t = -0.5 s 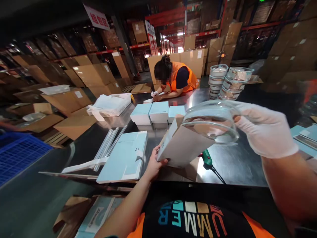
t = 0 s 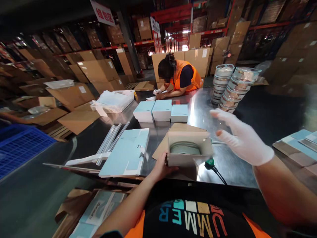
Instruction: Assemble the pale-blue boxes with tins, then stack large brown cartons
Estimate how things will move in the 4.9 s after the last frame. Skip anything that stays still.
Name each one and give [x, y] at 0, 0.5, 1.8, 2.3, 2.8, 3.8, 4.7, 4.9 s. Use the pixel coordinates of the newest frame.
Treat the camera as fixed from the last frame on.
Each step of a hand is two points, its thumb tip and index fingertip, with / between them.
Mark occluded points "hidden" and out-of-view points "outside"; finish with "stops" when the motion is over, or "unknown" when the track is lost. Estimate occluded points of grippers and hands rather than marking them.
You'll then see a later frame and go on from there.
pale-blue box: [188, 149] [180, 152] [179, 149] [179, 149] [179, 149] [177, 153] [185, 130] [188, 109]
green hot glue gun: [210, 163] [210, 163] [198, 152] [210, 142] [218, 136] hidden [204, 145] [204, 145]
left hand: [179, 168]/[172, 153] [168, 150]/[167, 142] [175, 151]/[169, 143] [172, 148]/[166, 141] [171, 146]/[165, 140] [165, 149]/[159, 144] [140, 138]/[133, 134] [130, 144]/[120, 141]
right hand: [214, 131]/[210, 117] [189, 139]/[189, 133] [195, 159]/[198, 160] unknown

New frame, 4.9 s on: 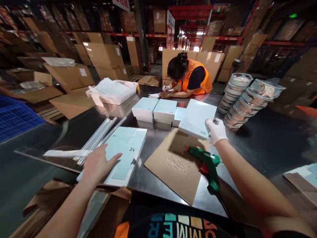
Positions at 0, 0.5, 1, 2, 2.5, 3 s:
pale-blue box: [197, 119] [187, 113] stops
pale-blue box: [119, 154] [119, 154] [120, 153] [122, 150] [172, 207] [194, 203]
right hand: [205, 123]/[210, 123] [198, 121]/[197, 118] [192, 170]/[188, 153] [181, 199]/[178, 183] unknown

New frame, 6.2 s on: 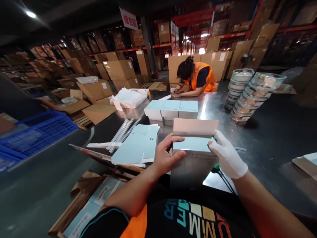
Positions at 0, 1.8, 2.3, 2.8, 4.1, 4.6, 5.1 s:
pale-blue box: [192, 159] hidden hidden [182, 140] [184, 147] [185, 144] [177, 150]
oval tin with clear lid: [267, 81] [260, 81] [250, 91] [273, 72] hidden hidden hidden
oval tin with clear lid: hidden hidden [246, 103] [252, 108] stops
stack of oval tins: [249, 106] [245, 103] [240, 121] [239, 132] stops
right hand: [205, 138]/[201, 130] [261, 83]/[262, 83] [247, 93]/[249, 92] [287, 71]/[284, 71] unknown

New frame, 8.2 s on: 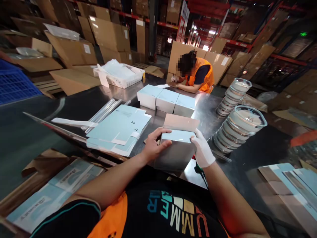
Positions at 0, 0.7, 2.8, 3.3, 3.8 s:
pale-blue box: [176, 147] [167, 146] [154, 83] stops
pale-blue box: [118, 128] [118, 128] [124, 124] [164, 133] [192, 154]
left hand: [171, 140]/[170, 132] [167, 141]/[170, 140] [121, 120]/[109, 113] [141, 132]/[141, 129] [185, 153]/[166, 123]
right hand: [192, 135]/[188, 129] [182, 146]/[178, 140] [172, 156]/[168, 153] unknown

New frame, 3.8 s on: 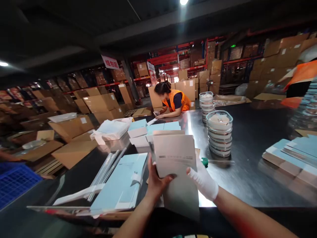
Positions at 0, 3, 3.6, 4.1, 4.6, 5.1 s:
pale-blue box: [177, 172] [157, 189] [158, 184] [163, 180] [158, 136] [180, 142]
green hot glue gun: [204, 162] hidden [194, 166] stops
oval tin with clear lid: [219, 120] [219, 120] [219, 120] [219, 120] [216, 119] [221, 108]
left hand: [171, 174]/[151, 155] [146, 164]/[144, 158] [156, 179]/[149, 164] [160, 175]/[163, 169] [146, 146]/[130, 131] [169, 165]/[160, 149]

